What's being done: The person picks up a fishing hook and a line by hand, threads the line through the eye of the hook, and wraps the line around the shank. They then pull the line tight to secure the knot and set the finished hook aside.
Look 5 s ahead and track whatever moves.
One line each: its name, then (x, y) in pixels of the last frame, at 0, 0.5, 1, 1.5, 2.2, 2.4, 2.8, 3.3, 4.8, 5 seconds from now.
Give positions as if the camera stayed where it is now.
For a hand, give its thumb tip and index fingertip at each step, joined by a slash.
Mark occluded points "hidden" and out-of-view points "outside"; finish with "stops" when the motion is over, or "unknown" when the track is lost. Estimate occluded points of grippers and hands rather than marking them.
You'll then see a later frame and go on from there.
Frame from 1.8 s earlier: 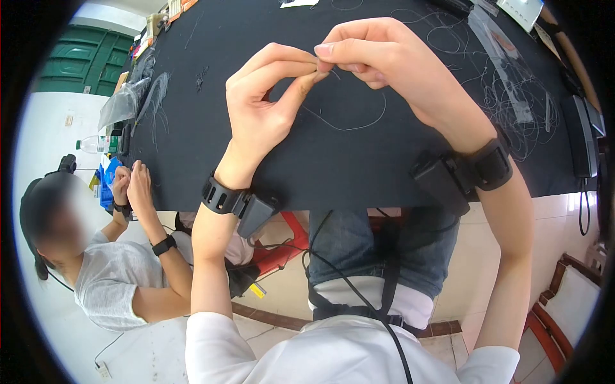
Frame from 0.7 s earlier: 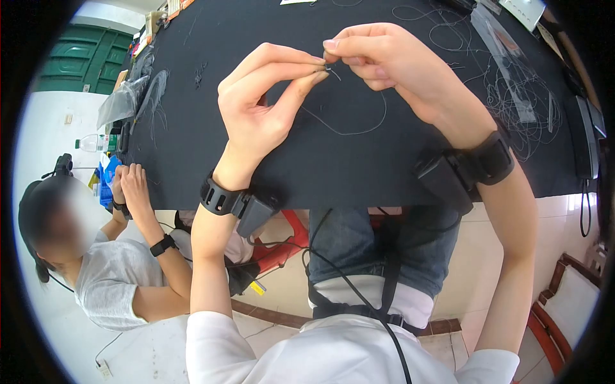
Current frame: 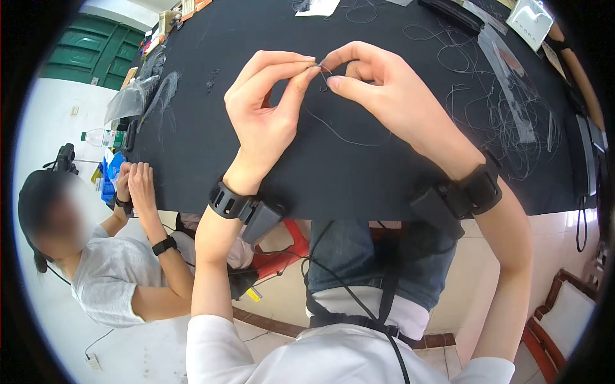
thin grey fishing line: (359, 144) (362, 146) (362, 147) (366, 146) (353, 145) (310, 99) (334, 135) (335, 136) (331, 131) (328, 133)
small dark fishing hook: (318, 65) (319, 66) (327, 67) (330, 71) (313, 62) (298, 53) (319, 62) (338, 69) (327, 67) (323, 63)
left hand: (311, 71)/(312, 63) (309, 71)/(312, 64) (316, 74)/(319, 64) (322, 73)/(326, 60) (307, 64)/(309, 53) (296, 57)/(300, 47) (312, 67)/(317, 63) (331, 74)/(337, 70) (321, 71)/(327, 68) (321, 68)/(324, 67)
right hand: (334, 82)/(328, 77) (331, 74)/(333, 75) (338, 74)/(332, 78) (340, 74)/(333, 80) (329, 85)/(325, 93) (323, 96)/(319, 103) (333, 70)/(335, 68) (345, 73)/(353, 73) (331, 69)/(344, 66) (327, 66)/(335, 59)

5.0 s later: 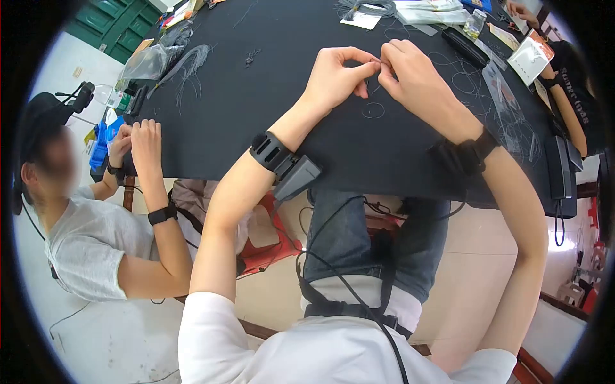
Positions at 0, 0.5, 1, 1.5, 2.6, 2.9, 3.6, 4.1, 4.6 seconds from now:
thin grey fishing line: (371, 117) (390, 48) (414, 42) (436, 41) (440, 74) (433, 91) (404, 67) (405, 80) (403, 68)
small dark fishing hook: (379, 63) (371, 51) (375, 55) (367, 51) (386, 75) (386, 79) (383, 79) (382, 82) (373, 67)
left hand: (378, 66)/(377, 67) (368, 51)/(370, 50) (372, 55)/(372, 56) (364, 52)/(364, 54) (382, 72)/(380, 72) (379, 82)/(378, 76) (372, 80)/(376, 78) (376, 82)/(376, 89) (366, 65)/(370, 74)
right hand: (383, 66)/(390, 63) (415, 42)/(421, 42) (463, 29)/(471, 29) (508, 40)/(513, 39) (511, 62)/(514, 53) (392, 85)/(387, 86) (428, 55)/(414, 68) (429, 61)/(419, 69) (439, 58)/(426, 65)

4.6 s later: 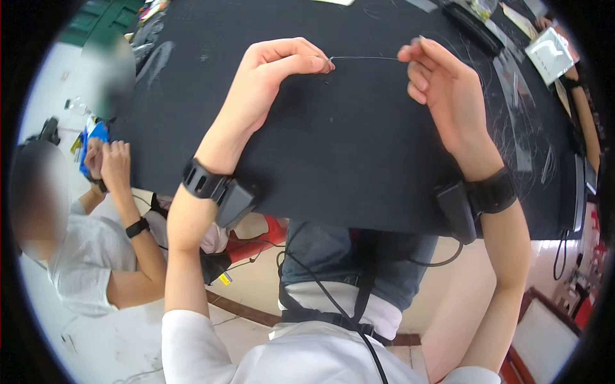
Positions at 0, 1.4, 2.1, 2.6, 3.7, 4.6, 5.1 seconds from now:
thin grey fishing line: (380, 58) (257, 34) stops
small dark fishing hook: (331, 60) hidden (317, 61) stops
thin grey fishing line: hidden hidden hidden (507, 132) (578, 105) (417, 43) (287, 71)
left hand: (317, 61)/(326, 71) (335, 129)/(329, 82) (362, 83)/(362, 73) (479, 195)/(487, 174) (556, 89)/(547, 88) (285, 132)/(323, 137) (200, 144)/(223, 143)
right hand: (432, 44)/(412, 54) (461, 34)/(438, 22) (568, 140)/(562, 126) (519, 132)/(521, 127) unknown

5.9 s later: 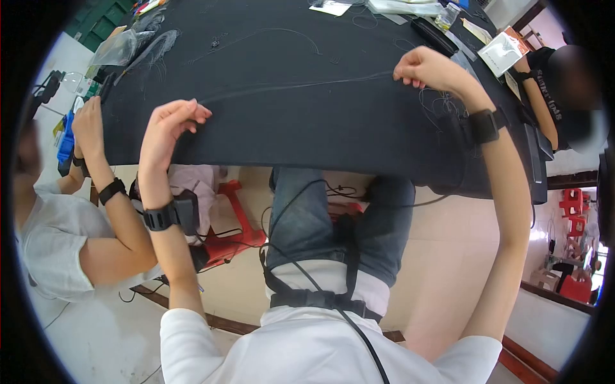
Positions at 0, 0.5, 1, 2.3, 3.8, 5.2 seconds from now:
thin grey fishing line: (300, 85) (276, 106) (247, 107) (271, 101) (231, 101) (234, 96)
small dark fishing hook: hidden hidden (328, 61) (328, 61) (334, 60) (329, 84)
left hand: (194, 104)/(203, 115) (165, 153)/(162, 146) (255, 106)/(277, 87) (227, 90)/(239, 76) (322, 92)/(322, 96) (324, 87)/(329, 92)
right hand: (399, 71)/(400, 79) outside (280, 109)/(282, 113) (297, 112)/(297, 115) (340, 60)/(340, 55) (337, 86)/(337, 84)

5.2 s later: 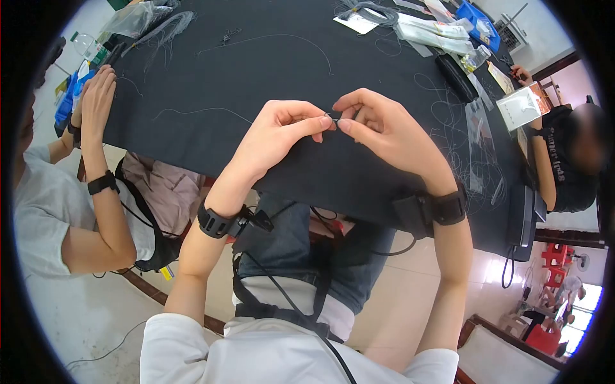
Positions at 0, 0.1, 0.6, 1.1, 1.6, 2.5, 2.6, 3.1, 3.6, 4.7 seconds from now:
right hand: (343, 122)/(344, 117) (337, 126)/(337, 120) (338, 118)/(333, 120) (337, 123)/(333, 126) (340, 124)/(334, 127) (338, 122)/(336, 121) stops

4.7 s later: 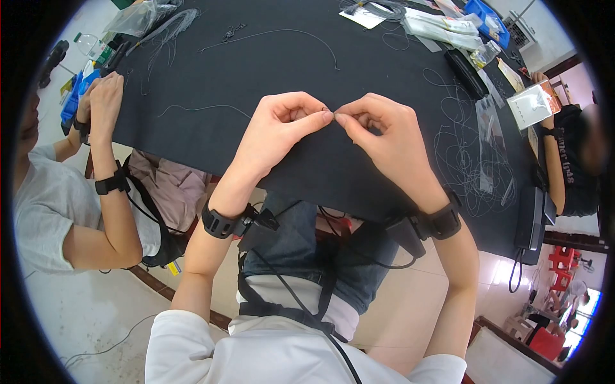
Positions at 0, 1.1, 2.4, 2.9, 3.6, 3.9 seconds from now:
thin grey fishing line: (234, 108) (236, 108) (266, 124) (329, 123) (390, 127) (376, 114)
small dark fishing hook: (332, 113) (332, 113) (373, 113) (427, 175) (367, 151) (319, 138)
left hand: (330, 116)/(330, 117) (328, 115)/(330, 117) (372, 114)/(369, 118) (425, 180)/(420, 177) (362, 154)/(364, 157) (314, 138)/(315, 143)
right hand: (343, 120)/(342, 117) (341, 119)/(342, 116) (351, 114)/(317, 159) (354, 133)/(329, 128) (416, 75)/(404, 65) (428, 74)/(414, 70)

